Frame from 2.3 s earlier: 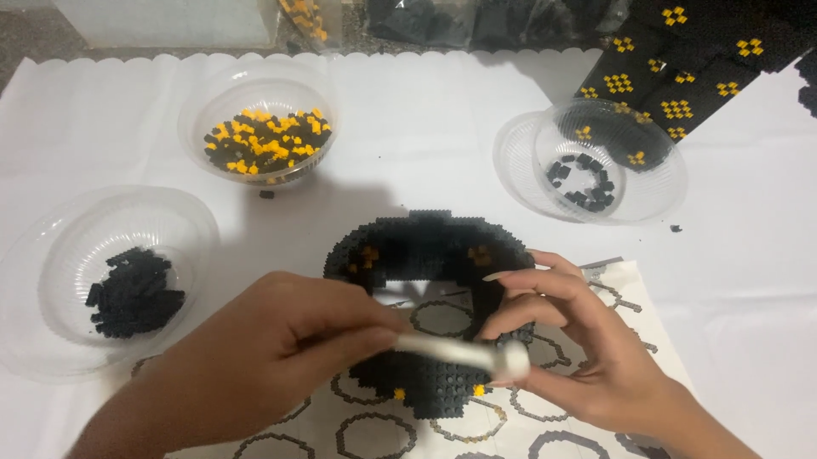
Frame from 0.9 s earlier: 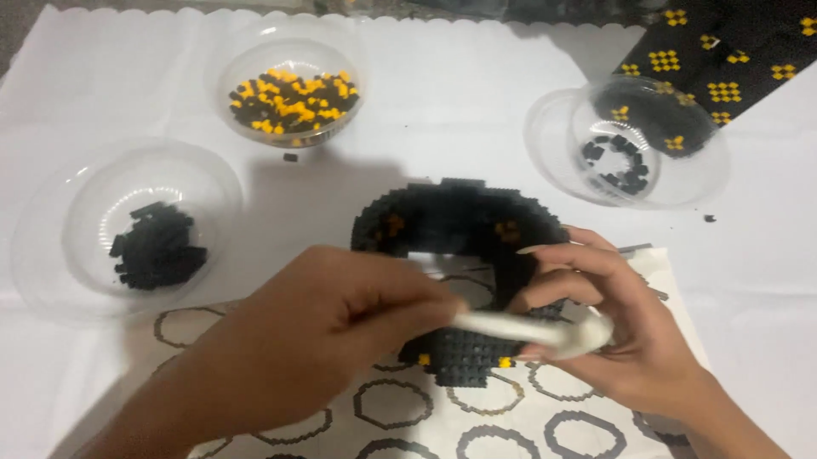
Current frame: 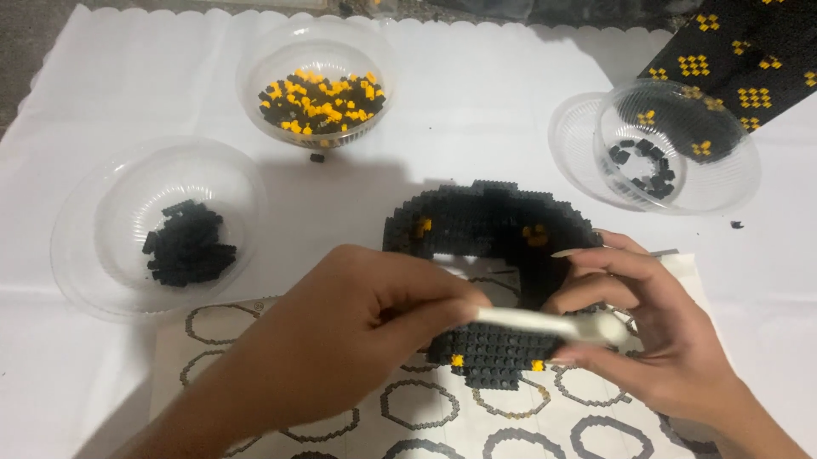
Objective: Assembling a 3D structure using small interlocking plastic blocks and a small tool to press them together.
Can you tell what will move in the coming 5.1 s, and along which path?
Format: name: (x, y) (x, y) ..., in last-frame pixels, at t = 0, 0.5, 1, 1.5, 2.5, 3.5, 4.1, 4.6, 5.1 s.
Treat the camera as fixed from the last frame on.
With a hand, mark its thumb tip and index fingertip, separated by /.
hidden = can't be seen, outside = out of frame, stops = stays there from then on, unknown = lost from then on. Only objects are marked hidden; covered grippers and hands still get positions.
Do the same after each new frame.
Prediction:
small white plastic mallet: (543, 323) (594, 383) (559, 327) (546, 313) (395, 182) (367, 205) stops
left hand: (471, 313)/(489, 337) (492, 332)/(507, 338) (473, 304)/(496, 297) (447, 293)/(467, 285) (367, 229)/(388, 197) (437, 362)/(429, 193) (439, 368)/(427, 189) (436, 372)/(428, 195) (432, 371)/(425, 194)
right hand: (556, 366)/(573, 262) (562, 354)/(573, 260) (552, 362)/(571, 260) (554, 362)/(572, 262) (563, 359)/(565, 294) (557, 366)/(578, 277) (559, 370)/(577, 306) stops

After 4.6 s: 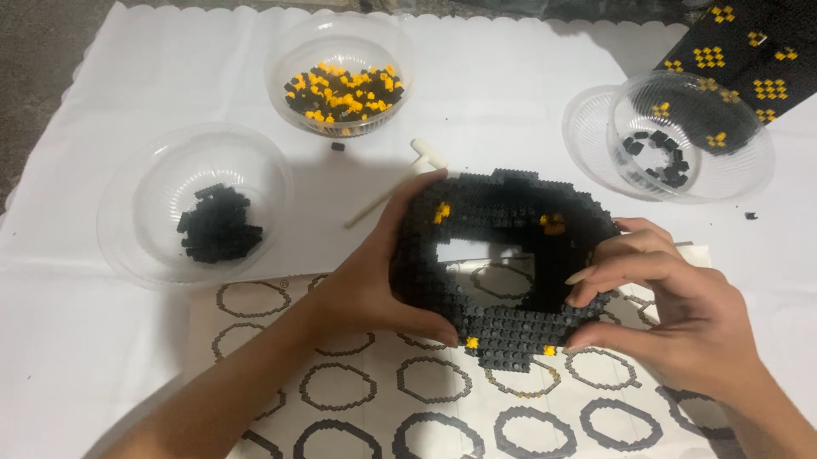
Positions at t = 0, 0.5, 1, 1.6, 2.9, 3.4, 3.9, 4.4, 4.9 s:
hollow black block ring with yellow accents: (506, 269) (504, 268) (505, 269) (506, 269) (504, 267) (505, 267) (498, 268) (485, 271) (498, 270)
left hand: (454, 339)/(447, 176) (450, 338)/(445, 176) (453, 338)/(448, 176) (453, 338)/(449, 174) (452, 334)/(447, 174) (453, 334)/(448, 174) (444, 335)/(451, 178) (437, 338)/(434, 174) (453, 332)/(460, 176)
right hand: (570, 351)/(589, 287) (570, 349)/(589, 284) (572, 356)/(589, 267) (572, 352)/(587, 267) (570, 352)/(581, 266) (570, 350)/(578, 263) (595, 261)/(576, 196) (500, 137)/(491, 115) (638, 159)/(628, 147)

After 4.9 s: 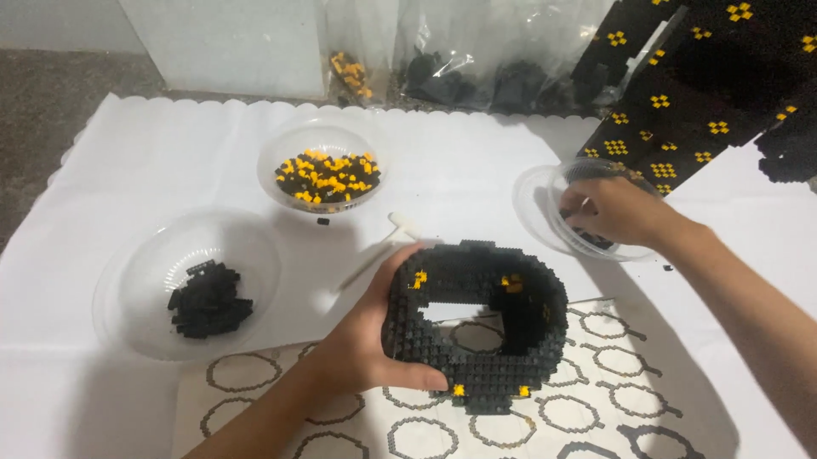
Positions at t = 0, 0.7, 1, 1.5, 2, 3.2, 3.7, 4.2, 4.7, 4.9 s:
tiny black block: hidden (595, 178) (571, 278) (561, 347) stops
left hand: (444, 381)/(437, 248) (448, 378)/(434, 247) (454, 381)/(430, 244) (459, 396)/(432, 244) stops
right hand: (574, 223)/(565, 213) (606, 190)/(604, 176) (591, 291)/(582, 274) (578, 357)/(566, 342) (566, 357)/(554, 346) (571, 353)/(557, 343) (572, 354)/(557, 344) (575, 352)/(564, 349) (580, 350)/(566, 349) (582, 349)/(567, 349)

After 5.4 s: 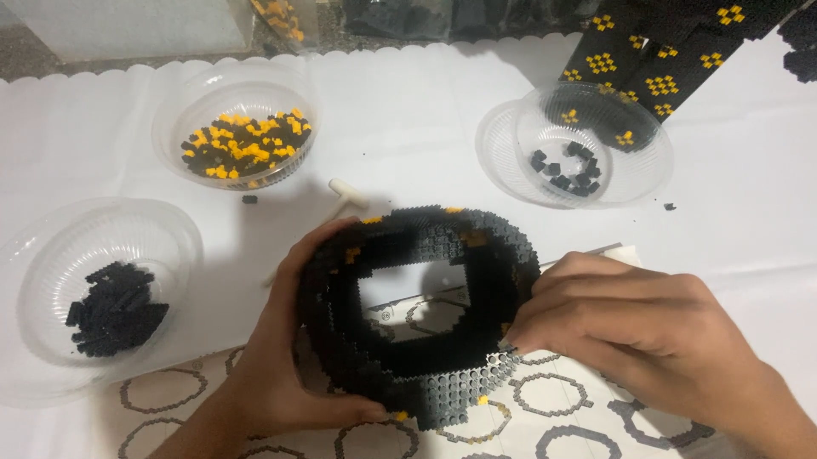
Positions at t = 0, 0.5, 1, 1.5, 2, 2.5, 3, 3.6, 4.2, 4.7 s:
right hand: (543, 345)/(515, 345) (541, 341)/(522, 347) (541, 340)/(521, 348) (540, 343)/(522, 351) (546, 342)/(523, 351) (556, 346)/(521, 348) (529, 349)/(502, 335) stops

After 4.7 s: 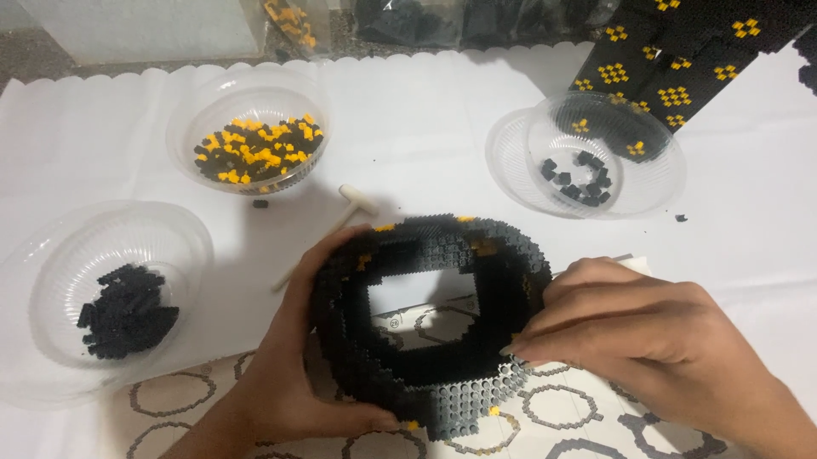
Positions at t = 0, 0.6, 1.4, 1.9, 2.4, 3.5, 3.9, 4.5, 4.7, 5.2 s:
small white plastic mallet: (325, 236) (325, 236) (325, 236) (325, 236) (325, 236) (491, 334) (466, 344) (461, 370) (451, 369) (388, 306)
hollow black block ring with yellow accents: (430, 325) (431, 325) (430, 321) (429, 306) (429, 307) (430, 308) (430, 308) (430, 307) (430, 308) (435, 313)
left hand: (391, 427)/(354, 231) (393, 426)/(354, 231) (390, 418)/(353, 230) (339, 282)/(348, 221) (299, 271)/(313, 228) (393, 383)/(457, 343) (359, 369)/(429, 343) (342, 379)/(419, 363) (335, 373)/(417, 360) (329, 327)/(363, 295)
right hand: (554, 358)/(515, 354) (559, 367)/(514, 362) (546, 383)/(503, 352) (513, 353)/(490, 285) (513, 352)/(484, 287) (516, 353)/(502, 270) (515, 355)/(501, 282) (521, 341)/(500, 282) (519, 341)/(500, 282) (525, 369)/(491, 277)

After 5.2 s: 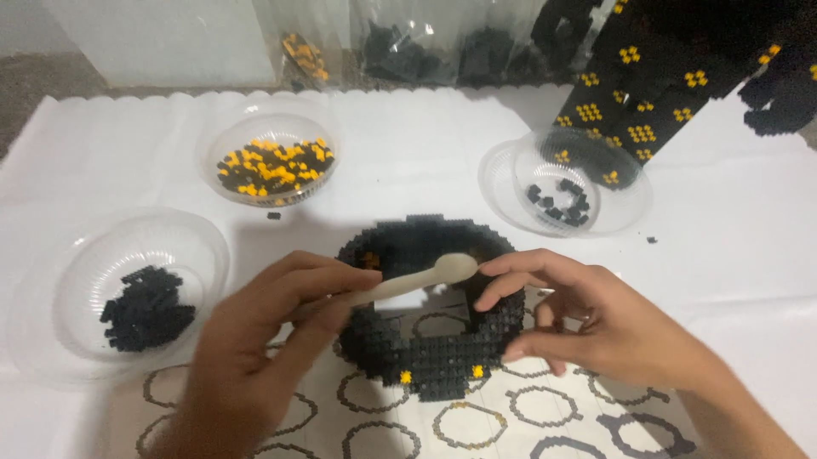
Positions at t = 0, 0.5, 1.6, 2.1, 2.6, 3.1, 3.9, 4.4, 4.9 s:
small white plastic mallet: (393, 287) (358, 290) (358, 274) (315, 246) (325, 234) (366, 223) (329, 240) (302, 223) (302, 223)
left hand: (343, 304)/(372, 279) (322, 315)/(342, 291) (323, 308)/(339, 282) (298, 290)/(308, 261) (312, 285)/(317, 242) (321, 289)/(343, 252) (300, 268)/(314, 248) (311, 282)/(282, 225) (374, 355)/(329, 241)
right hand: (507, 355)/(479, 274) (481, 360)/(435, 327) (474, 358)/(409, 309) (497, 202)/(472, 161) (519, 275)/(499, 221) (518, 306)/(506, 235) (529, 315)/(518, 239) (525, 302)/(518, 232) (528, 327)/(518, 249)

